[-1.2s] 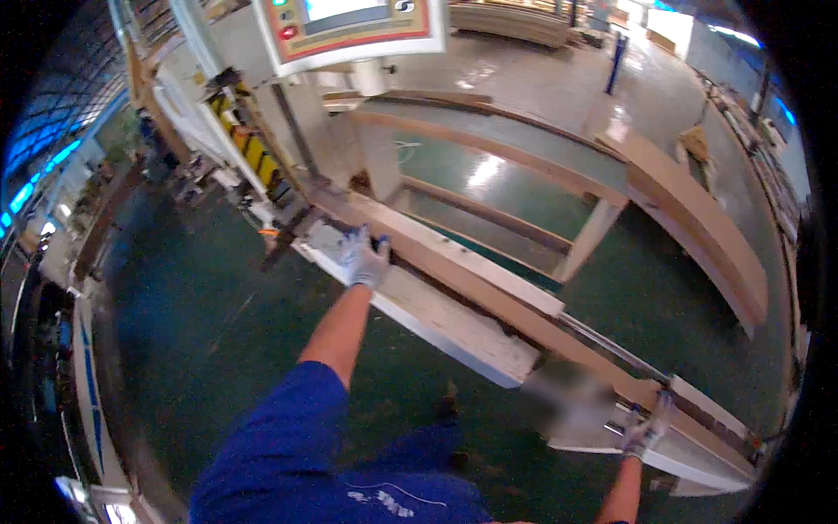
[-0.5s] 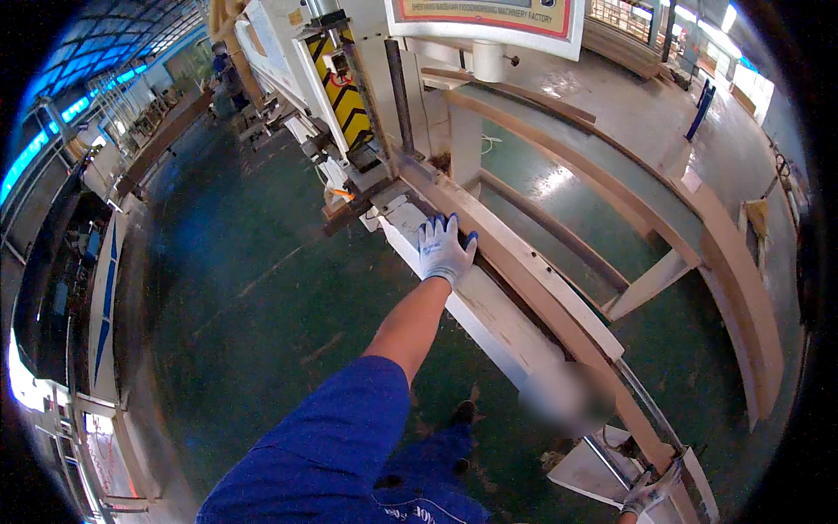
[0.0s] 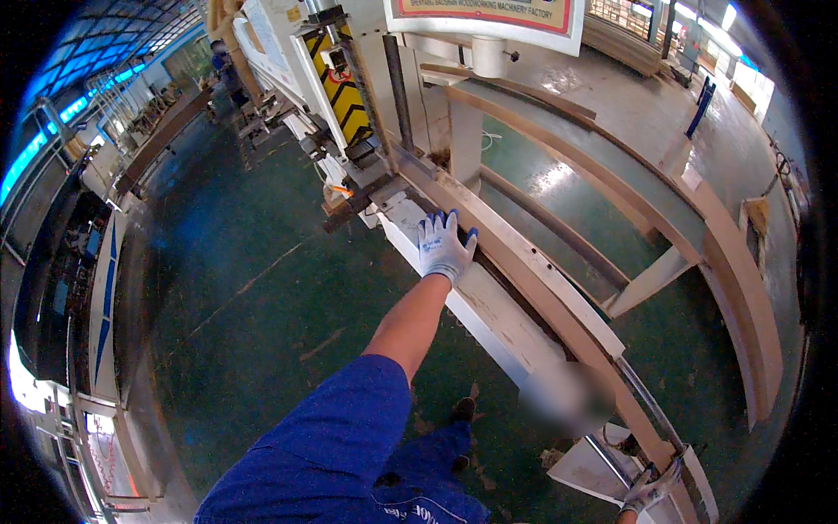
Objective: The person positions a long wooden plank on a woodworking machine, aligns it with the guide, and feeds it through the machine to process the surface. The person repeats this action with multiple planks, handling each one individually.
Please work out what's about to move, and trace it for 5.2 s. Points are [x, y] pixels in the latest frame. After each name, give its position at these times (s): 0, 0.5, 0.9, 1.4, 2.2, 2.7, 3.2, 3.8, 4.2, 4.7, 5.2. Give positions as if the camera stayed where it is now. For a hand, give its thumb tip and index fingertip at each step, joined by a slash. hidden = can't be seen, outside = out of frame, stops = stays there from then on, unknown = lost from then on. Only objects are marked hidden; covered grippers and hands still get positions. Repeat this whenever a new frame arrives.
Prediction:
long narrow wooden plank: [576, 341] [576, 339] [576, 339] [575, 339] [575, 341] [575, 340] [575, 341] [577, 340] [591, 332] [583, 336] [604, 390]
right hand: [654, 465]/[677, 459] [655, 466]/[678, 458] [655, 465]/[677, 458] [656, 465]/[678, 458] [656, 465]/[678, 458] [656, 466]/[678, 457] [657, 466]/[680, 457] [656, 472]/[681, 455] [649, 444]/[674, 426] [580, 365]/[607, 350] [494, 465]/[517, 457]

